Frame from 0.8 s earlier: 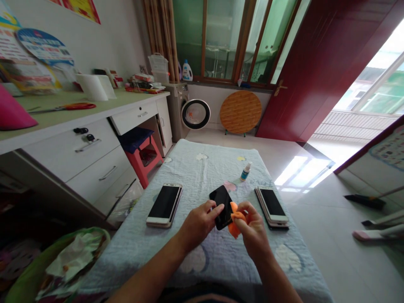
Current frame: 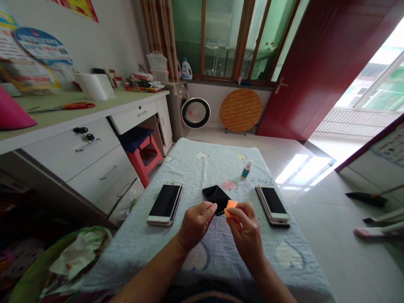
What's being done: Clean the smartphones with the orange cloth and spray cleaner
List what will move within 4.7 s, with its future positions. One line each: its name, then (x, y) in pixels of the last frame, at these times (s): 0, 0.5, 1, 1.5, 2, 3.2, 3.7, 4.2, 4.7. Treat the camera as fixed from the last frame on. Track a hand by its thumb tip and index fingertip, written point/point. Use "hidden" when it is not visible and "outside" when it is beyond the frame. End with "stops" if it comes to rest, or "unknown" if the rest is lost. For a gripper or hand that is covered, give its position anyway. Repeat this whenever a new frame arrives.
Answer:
orange cloth: (232, 210) (225, 208) (232, 206) (230, 206) (243, 213) (219, 214) (239, 213) (216, 218) (237, 202)
right hand: (231, 215)/(225, 213) (226, 218)/(217, 213) (233, 215)/(226, 212) (232, 216)/(224, 212) (249, 212)/(249, 208) (219, 221)/(210, 220) (237, 216)/(231, 214) (216, 225)/(207, 222) (235, 204)/(231, 203)

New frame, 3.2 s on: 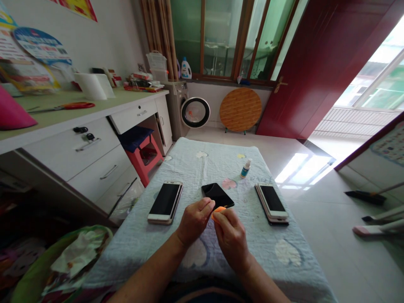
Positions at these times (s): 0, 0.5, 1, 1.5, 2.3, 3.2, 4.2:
orange cloth: (219, 212) (238, 211) (215, 216) (236, 200) (216, 181) (215, 203) (215, 203)
left hand: (213, 208)/(217, 203) (211, 209)/(216, 204) (213, 211)/(216, 206) (206, 210)/(215, 207) (213, 214)/(207, 196) (212, 214)/(210, 196) (213, 213)/(212, 207)
right hand: (219, 219)/(210, 218) (236, 214)/(230, 212) (215, 223)/(207, 220) (235, 202)/(230, 201) (216, 182)/(213, 183) (241, 225)/(232, 209) (238, 239)/(228, 235)

